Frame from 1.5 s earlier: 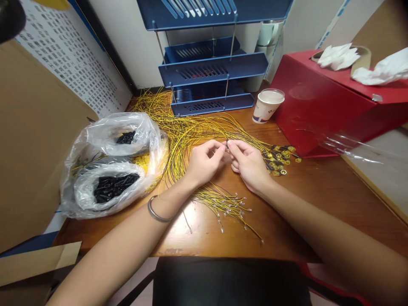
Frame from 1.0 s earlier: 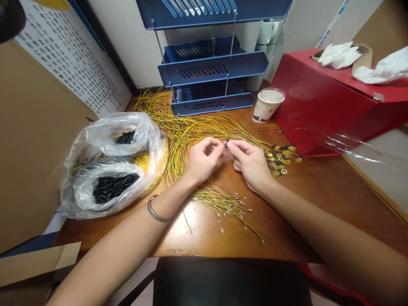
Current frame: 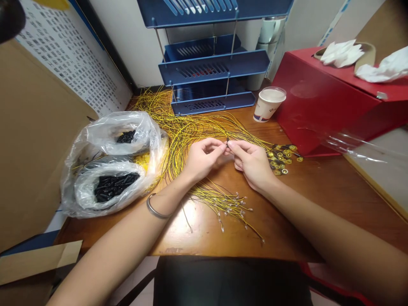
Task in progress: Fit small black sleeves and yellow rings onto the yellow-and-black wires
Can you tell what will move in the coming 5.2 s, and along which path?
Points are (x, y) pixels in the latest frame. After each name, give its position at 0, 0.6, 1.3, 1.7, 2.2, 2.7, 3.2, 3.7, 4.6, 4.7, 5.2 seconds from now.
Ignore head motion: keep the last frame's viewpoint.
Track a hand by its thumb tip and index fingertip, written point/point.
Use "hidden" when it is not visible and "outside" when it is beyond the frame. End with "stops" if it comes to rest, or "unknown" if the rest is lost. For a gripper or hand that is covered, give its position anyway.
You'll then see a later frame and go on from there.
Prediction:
yellow-and-black wire: hidden hidden hidden (200, 137) (195, 159) (193, 171) (198, 135) (195, 136) hidden hidden hidden

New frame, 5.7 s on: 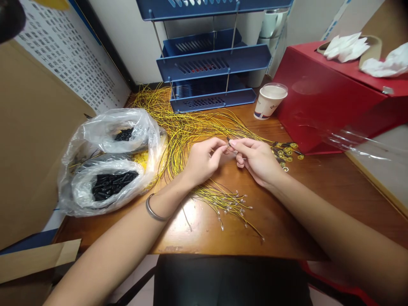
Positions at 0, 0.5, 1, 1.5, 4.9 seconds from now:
left hand: (227, 148)/(230, 151) (230, 146)/(231, 148) (228, 149)/(231, 153) (229, 141)/(228, 142) (225, 141)/(224, 144)
right hand: (228, 142)/(229, 146) (229, 142)/(230, 144) (228, 143)/(228, 146) (229, 145)/(229, 150) (200, 253)/(182, 261)

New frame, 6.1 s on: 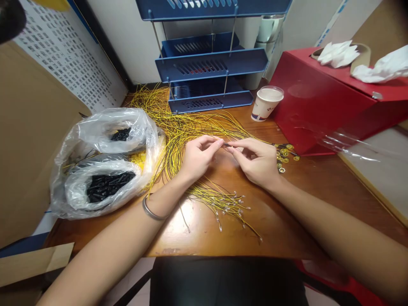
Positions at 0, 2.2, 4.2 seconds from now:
small black sleeve: (226, 144) (235, 158) (225, 141)
yellow-and-black wire: hidden (203, 171) (211, 180)
left hand: (227, 142)/(224, 144) (201, 106)/(200, 118) (229, 148)/(224, 153)
right hand: (229, 150)/(227, 146) (230, 164)/(230, 164) (230, 173)/(247, 178)

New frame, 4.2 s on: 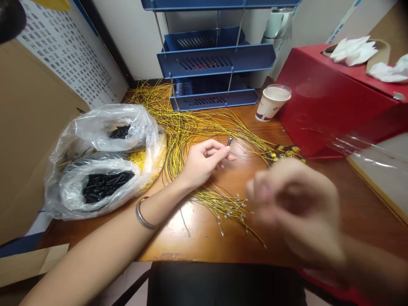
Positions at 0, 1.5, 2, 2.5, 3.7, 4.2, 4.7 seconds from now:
yellow-and-black wire: (214, 183) (213, 184) (215, 185) (213, 185) (227, 178) (233, 185) (235, 186)
left hand: (234, 149)/(228, 155) (235, 155)/(232, 158) (235, 154)/(232, 158) (233, 152)/(231, 157) (228, 152)/(231, 147) (228, 151)/(230, 149) (226, 152)/(227, 142)

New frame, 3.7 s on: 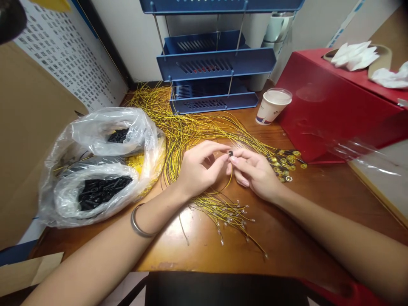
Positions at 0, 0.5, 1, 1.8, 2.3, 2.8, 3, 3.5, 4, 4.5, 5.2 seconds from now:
yellow-and-black wire: (228, 184) (234, 191) (236, 192) (237, 192) (234, 191) stops
right hand: (231, 158)/(230, 164) (230, 158)/(228, 165) (228, 159)/(227, 166) (231, 157)/(230, 169) (228, 160)/(228, 171) (227, 162)/(227, 170) (227, 162)/(227, 169) (228, 162)/(227, 170) (229, 161)/(229, 178) (229, 161)/(227, 173) (228, 161)/(228, 176)

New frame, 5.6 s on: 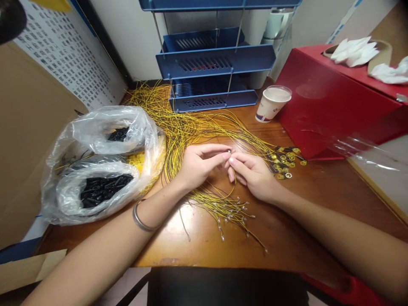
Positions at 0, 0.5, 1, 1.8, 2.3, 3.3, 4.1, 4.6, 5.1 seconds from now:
yellow-and-black wire: (233, 189) (233, 190) (234, 188) (233, 189) (234, 190) (233, 189) (232, 186) (230, 170) (232, 177)
right hand: (228, 160)/(227, 173) (228, 160)/(226, 172) (229, 159)/(226, 172) (228, 159)/(227, 173) (227, 160)/(231, 174) (230, 158)/(232, 177) (231, 158)/(233, 163) unknown

